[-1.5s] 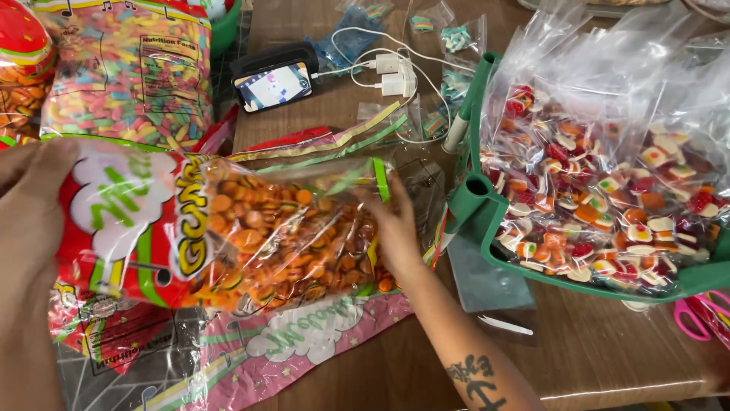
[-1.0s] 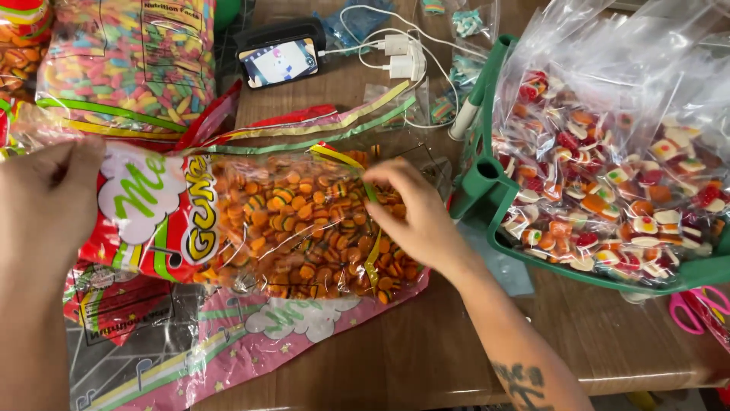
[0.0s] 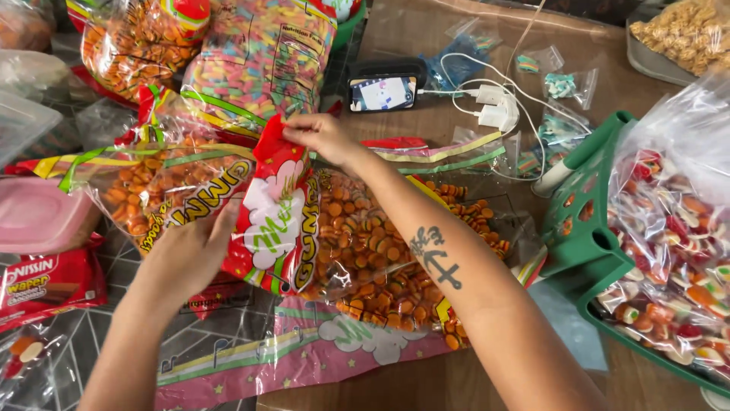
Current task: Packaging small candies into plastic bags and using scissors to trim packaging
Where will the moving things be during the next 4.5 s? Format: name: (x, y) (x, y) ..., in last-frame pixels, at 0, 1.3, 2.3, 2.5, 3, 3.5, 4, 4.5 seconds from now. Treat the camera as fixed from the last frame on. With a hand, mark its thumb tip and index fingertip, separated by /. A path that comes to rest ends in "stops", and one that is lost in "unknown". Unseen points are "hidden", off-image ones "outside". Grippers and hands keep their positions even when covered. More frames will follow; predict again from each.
red and clear Melody gummy bag: (331, 234) (331, 207) (326, 194) (325, 187) (322, 192) (319, 178) (324, 187) (327, 180)
pile of orange burger gummies: (388, 257) (391, 237) (392, 225) (391, 217) (403, 230) (417, 225) (405, 224) (402, 230)
left hand: (237, 208)/(232, 241) (213, 181)/(208, 215) (203, 197)/(213, 187) (191, 171)/(194, 156) (198, 171)/(196, 152) (176, 142)/(196, 117) (189, 134)/(186, 104) (265, 137)/(258, 124)
right hand: (278, 132)/(276, 125) (367, 172)/(364, 144) (430, 241)/(424, 241) (445, 225)/(443, 229) (483, 199)/(481, 203) (316, 174)/(299, 191) (435, 79)/(434, 84) (597, 226)/(591, 226)

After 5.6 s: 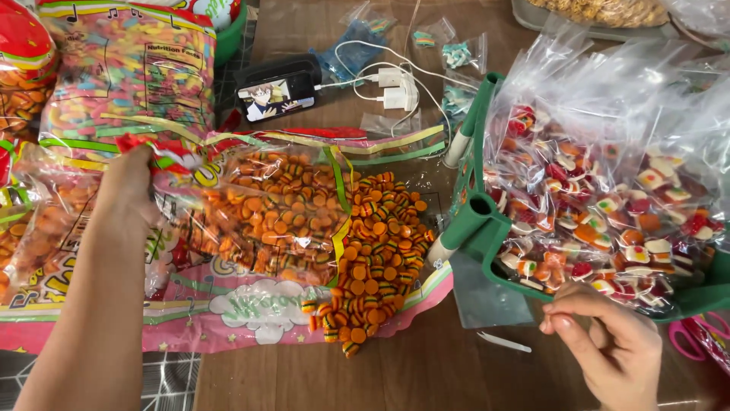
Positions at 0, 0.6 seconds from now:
left hand: (146, 150)/(156, 158) (171, 159)/(177, 165)
right hand: (556, 316)/(550, 306) (558, 336)/(554, 331)

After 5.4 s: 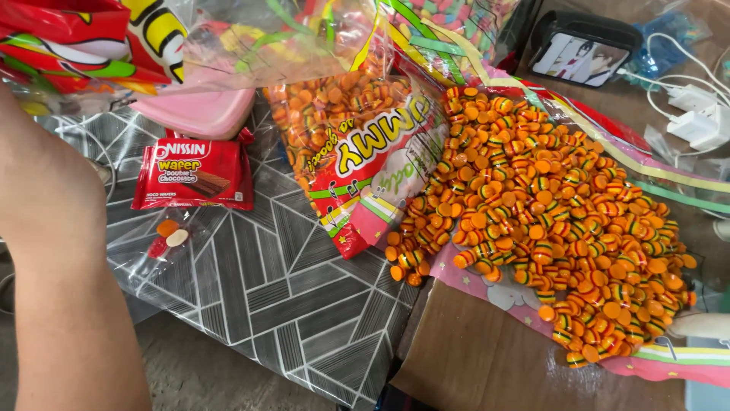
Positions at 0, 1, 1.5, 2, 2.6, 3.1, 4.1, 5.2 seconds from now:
red and clear Melody gummy bag: (171, 46) outside outside stops
flattened pink and clear plastic wrapper: (525, 240) (525, 240) (525, 240) (525, 240) (525, 240) (525, 240) (534, 222) (529, 232)
left hand: (16, 82)/(42, 78) (129, 23)/(123, 19) (297, 142)/(223, 101) (378, 299)/(394, 247) (379, 279)/(410, 244) (413, 248)/(420, 231) (363, 219)/(334, 235) (349, 272)/(344, 293)

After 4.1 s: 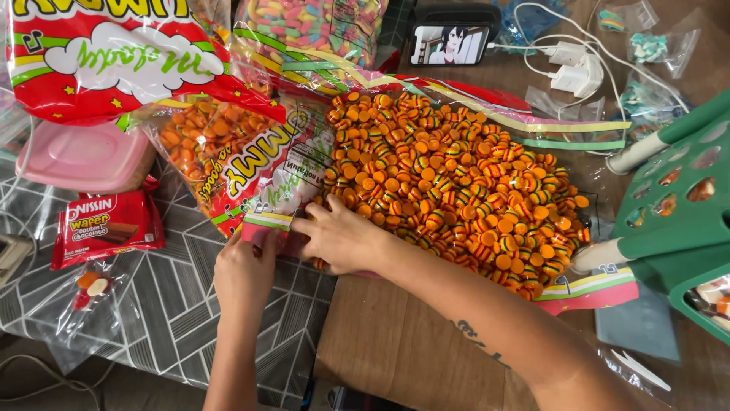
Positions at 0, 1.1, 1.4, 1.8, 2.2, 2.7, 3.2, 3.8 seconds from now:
pile of orange burger gummies: (451, 188) (438, 196) (444, 199) (444, 200) (440, 202) (427, 210) stops
flattened pink and clear plastic wrapper: (433, 200) (416, 211) (427, 209) (434, 210) (423, 212) (421, 226) (416, 223) (418, 219)
left hand: (278, 233)/(256, 255) (256, 285)/(259, 306) (292, 276)/(284, 299) (296, 276)/(284, 275) (247, 298)/(187, 286) (323, 123)/(326, 116) (322, 105)/(318, 97) (321, 112)/(328, 94)
right hand: (325, 267)/(309, 256) (322, 284)/(315, 269) (340, 276)/(333, 268) (356, 264)/(349, 247) (362, 249)/(352, 235) (360, 109)/(358, 110) (367, 102)/(367, 97) (426, 91)/(417, 85)

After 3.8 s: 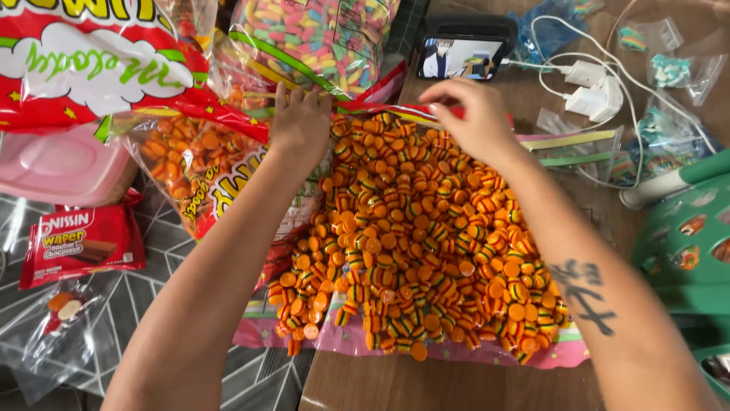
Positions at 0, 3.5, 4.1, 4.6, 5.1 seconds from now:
pile of orange burger gummies: (422, 234) (422, 234) (422, 234) (453, 242) (455, 241)
flattened pink and clear plastic wrapper: (416, 240) (430, 256) stops
left hand: (319, 121)/(327, 101) (289, 279)/(285, 275) (318, 326)/(326, 285) (332, 308)/(342, 268) (332, 291)/(344, 257)

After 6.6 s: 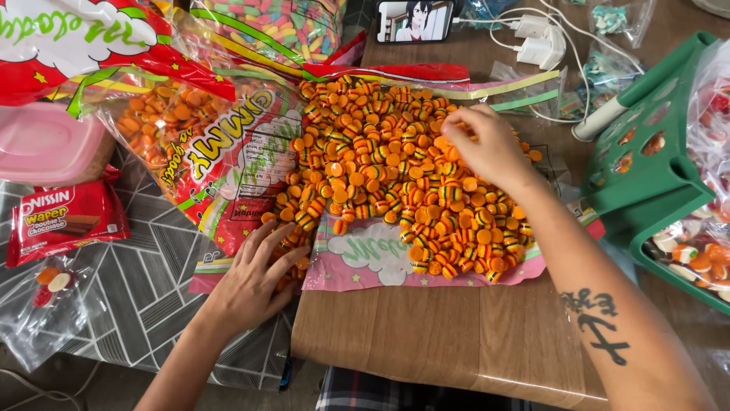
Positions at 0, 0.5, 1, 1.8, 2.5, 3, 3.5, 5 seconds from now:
pile of orange burger gummies: (405, 177) (415, 171) (415, 175) (423, 170) (418, 178) (415, 177) (424, 175) (421, 171)
left hand: (292, 285)/(308, 247) (303, 257)/(302, 227) (263, 292)/(242, 234) (326, 219)/(298, 186) (372, 162)/(373, 112) (288, 275)/(270, 220) (291, 258)/(278, 237) (294, 267)/(280, 207)
right hand: (444, 126)/(447, 126) (392, 228)/(377, 211) (280, 280)/(249, 227) (318, 180)/(291, 177) (443, 136)/(428, 122) (306, 245)/(280, 216) (302, 229)/(286, 221) (330, 234)/(318, 203)

